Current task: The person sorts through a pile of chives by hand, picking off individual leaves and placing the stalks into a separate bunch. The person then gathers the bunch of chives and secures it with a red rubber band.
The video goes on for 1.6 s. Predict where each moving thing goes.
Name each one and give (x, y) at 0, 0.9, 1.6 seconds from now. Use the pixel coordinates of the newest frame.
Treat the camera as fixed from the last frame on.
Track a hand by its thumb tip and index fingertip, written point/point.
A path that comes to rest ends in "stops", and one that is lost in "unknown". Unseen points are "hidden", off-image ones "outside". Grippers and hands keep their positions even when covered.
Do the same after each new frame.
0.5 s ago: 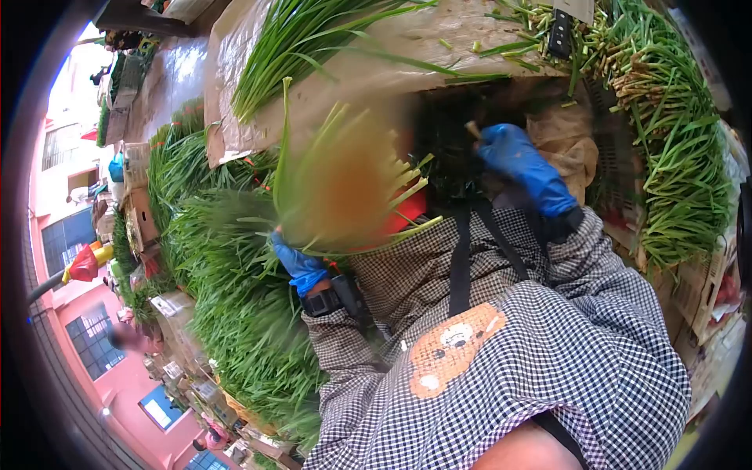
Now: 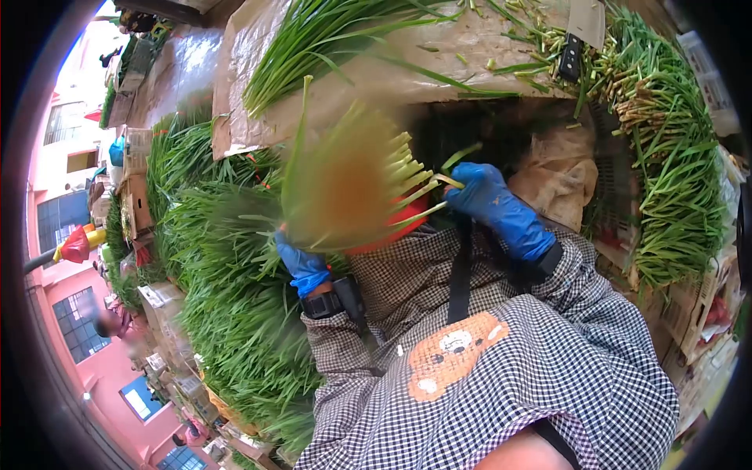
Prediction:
small chive leaf scrap: (450, 181) (461, 186) (446, 116)
right hand: (449, 192)/(449, 182) (435, 201)/(433, 195) (408, 141)/(406, 135)

